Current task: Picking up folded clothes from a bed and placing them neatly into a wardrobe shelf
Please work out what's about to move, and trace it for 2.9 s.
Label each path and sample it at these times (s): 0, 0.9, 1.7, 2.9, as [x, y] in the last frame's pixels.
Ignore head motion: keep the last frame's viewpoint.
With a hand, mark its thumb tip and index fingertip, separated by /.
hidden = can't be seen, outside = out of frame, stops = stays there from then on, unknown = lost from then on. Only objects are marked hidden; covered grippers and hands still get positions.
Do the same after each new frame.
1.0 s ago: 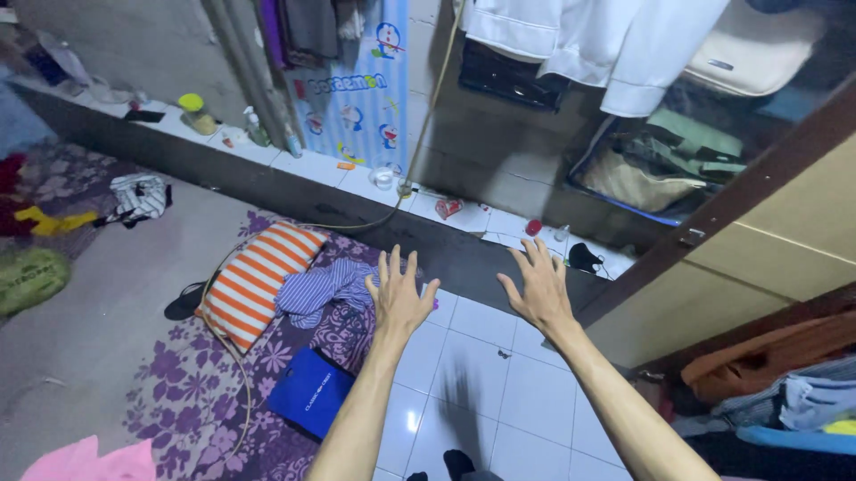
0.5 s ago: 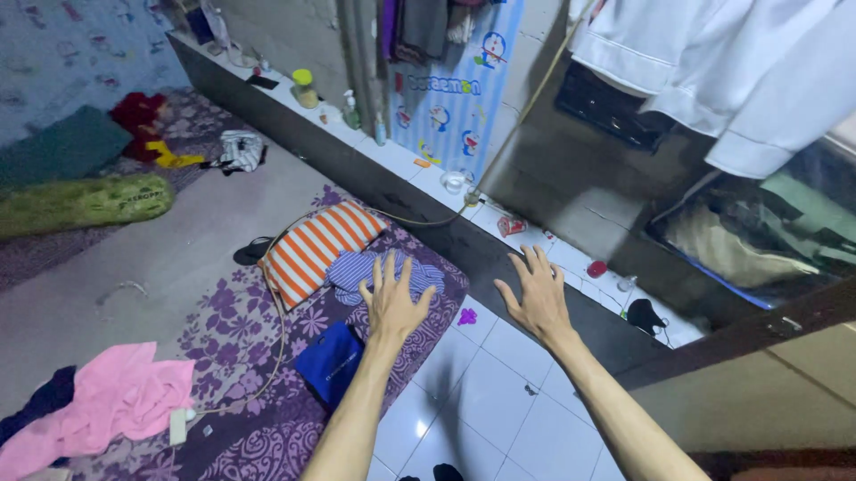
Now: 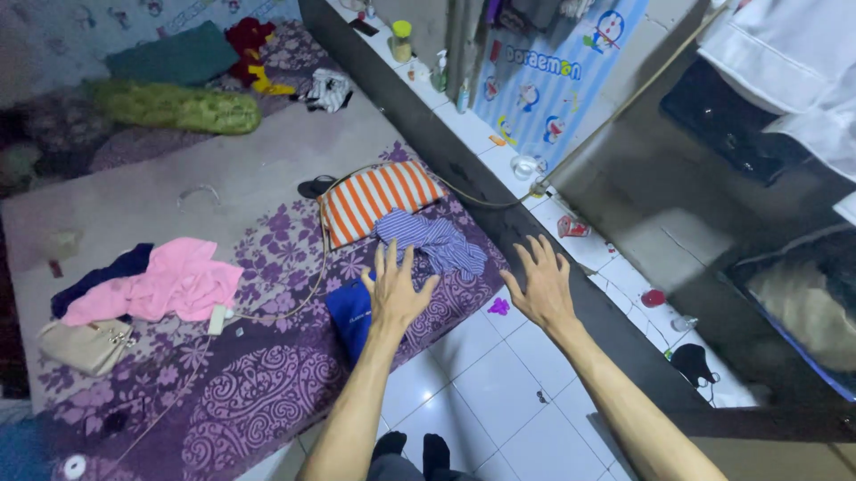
left hand: [436, 279]/[411, 250] [355, 308]/[328, 287] [354, 309]/[332, 288] [344, 329]/[331, 301]
right hand: [501, 272]/[515, 247] [420, 285]/[428, 260] [408, 290]/[416, 267] [392, 322]/[405, 303]

